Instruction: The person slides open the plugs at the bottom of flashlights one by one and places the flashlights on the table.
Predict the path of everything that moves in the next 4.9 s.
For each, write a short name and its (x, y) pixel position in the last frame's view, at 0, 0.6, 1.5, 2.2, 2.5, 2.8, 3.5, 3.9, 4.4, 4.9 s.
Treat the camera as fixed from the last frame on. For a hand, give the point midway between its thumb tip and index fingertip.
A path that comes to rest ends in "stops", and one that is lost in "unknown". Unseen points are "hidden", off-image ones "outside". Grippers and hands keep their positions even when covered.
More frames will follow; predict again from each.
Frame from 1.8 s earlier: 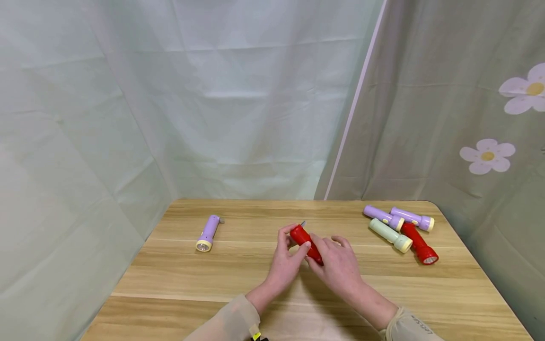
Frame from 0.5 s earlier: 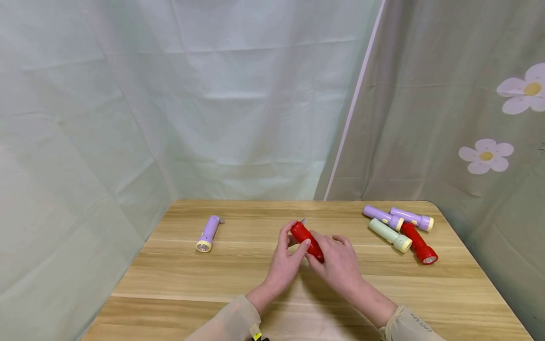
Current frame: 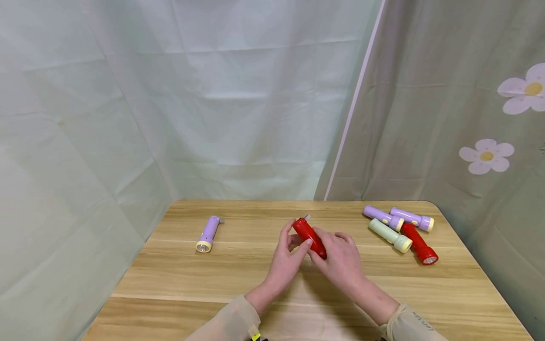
red flashlight: (310, 239) (308, 236) (298, 232) (283, 232) (272, 233) (264, 234) (234, 231) (232, 234) stops
left hand: (293, 230) (300, 236) (289, 230) (274, 228) (263, 229) (255, 230) (224, 228) (221, 227) (220, 233) (218, 234)
right hand: (303, 241) (301, 239) (299, 239) (316, 243) (330, 242) (342, 244) (347, 247) (348, 251) stops

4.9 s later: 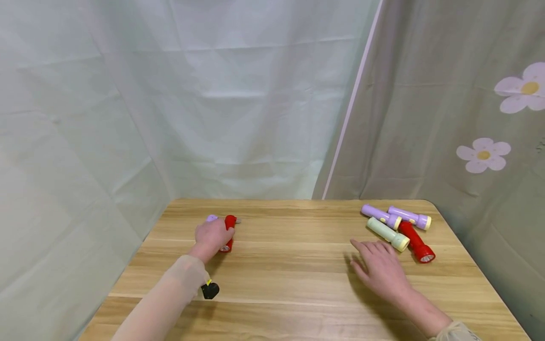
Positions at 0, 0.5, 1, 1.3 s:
red flashlight: (228, 233) (228, 233) (227, 247) hidden
left hand: (217, 233) (217, 229) (235, 211) (250, 215)
right hand: (343, 252) (344, 252) (355, 247) (366, 242)

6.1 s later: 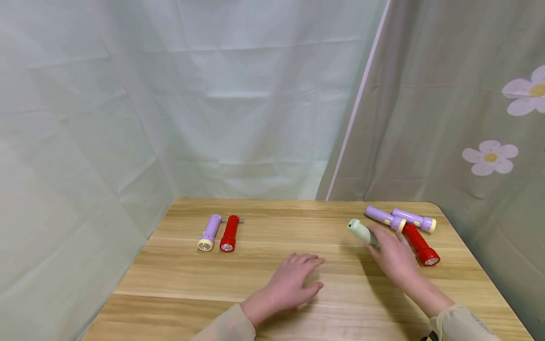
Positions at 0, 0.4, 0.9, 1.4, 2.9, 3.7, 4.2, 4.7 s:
pale green flashlight: (365, 235) (355, 236) (343, 239) (332, 240) (315, 241) stops
left hand: (315, 273) (309, 260) (301, 243) (301, 235) (303, 235) (301, 237) stops
right hand: (359, 240) (348, 242) (336, 246) (325, 247) (309, 250) stops

